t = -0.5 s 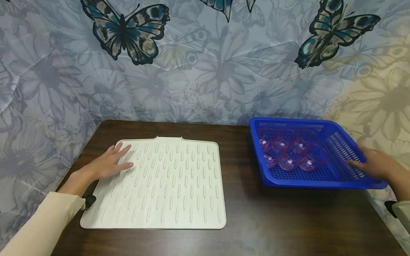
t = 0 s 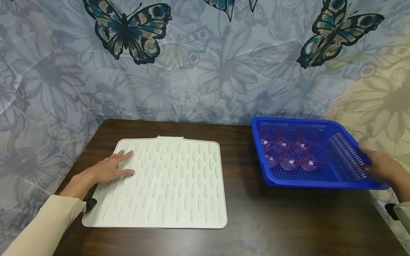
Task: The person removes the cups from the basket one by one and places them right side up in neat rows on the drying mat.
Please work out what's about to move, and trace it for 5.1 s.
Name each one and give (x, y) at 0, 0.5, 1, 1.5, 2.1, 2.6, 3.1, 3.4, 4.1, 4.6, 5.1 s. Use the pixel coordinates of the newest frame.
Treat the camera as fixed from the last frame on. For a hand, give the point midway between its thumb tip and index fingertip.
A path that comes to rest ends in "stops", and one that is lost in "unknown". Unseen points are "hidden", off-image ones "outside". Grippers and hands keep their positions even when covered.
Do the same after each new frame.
blue plastic basket: (313, 154) (309, 154) (299, 153) (288, 153) (279, 152) stops
clear pink cup: (315, 160) (315, 160) (315, 160) (315, 160) (315, 160) (315, 160) (315, 160) (315, 160) (315, 160) (283, 154) (283, 155)
right hand: (372, 158) (368, 159) (357, 158) (345, 158) (333, 157) (313, 141) (299, 143) (297, 146) (290, 151) stops

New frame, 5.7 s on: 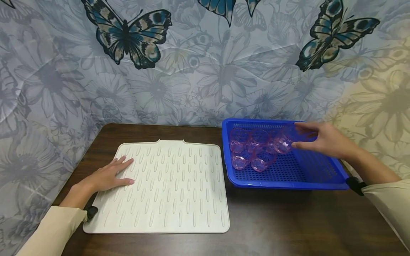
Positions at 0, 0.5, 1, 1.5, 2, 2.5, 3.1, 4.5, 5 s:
clear pink cup: (288, 139) (261, 136) (231, 147) (210, 169) (202, 185) (200, 189) stops
right hand: (299, 135) (272, 132) (241, 146) (216, 168) (207, 183) (204, 187) (224, 162) (286, 137) (285, 138)

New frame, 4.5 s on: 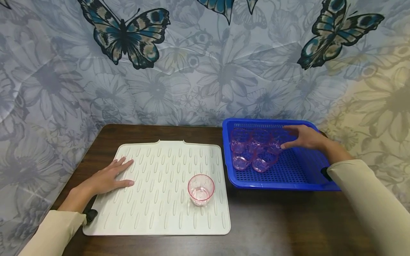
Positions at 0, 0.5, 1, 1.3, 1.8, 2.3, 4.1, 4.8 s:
clear pink cup: (277, 143) (278, 142) (279, 142) (280, 139) (283, 131) (278, 123) (207, 138) (199, 150)
right hand: (288, 137) (287, 138) (288, 136) (291, 132) (293, 125) (287, 117) (212, 136) (203, 146)

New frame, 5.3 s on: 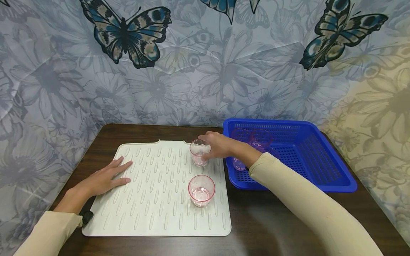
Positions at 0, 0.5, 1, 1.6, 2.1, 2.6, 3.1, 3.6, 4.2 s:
clear pink cup: (264, 161) (264, 161) (264, 161) (264, 161) (264, 161) (266, 159) (268, 148) (259, 138) (225, 136)
right hand: (205, 148) (227, 130) (266, 140) (278, 151) (275, 154) (273, 156) (276, 143) (267, 131) (232, 133)

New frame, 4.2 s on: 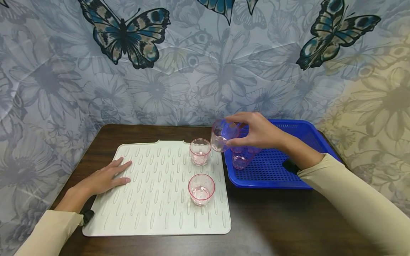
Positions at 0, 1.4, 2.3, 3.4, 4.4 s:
clear pink cup: (224, 135) (165, 182) (164, 190) stops
right hand: (231, 132) (170, 180) (169, 187) (258, 131) (265, 135)

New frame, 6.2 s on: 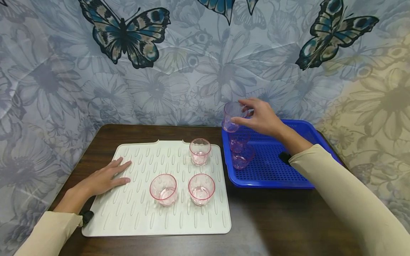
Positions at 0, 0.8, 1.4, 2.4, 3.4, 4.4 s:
clear pink cup: (233, 117) (194, 126) (178, 139) (171, 152) stops
right hand: (241, 111) (198, 119) (180, 135) (173, 147) (186, 133) (253, 148)

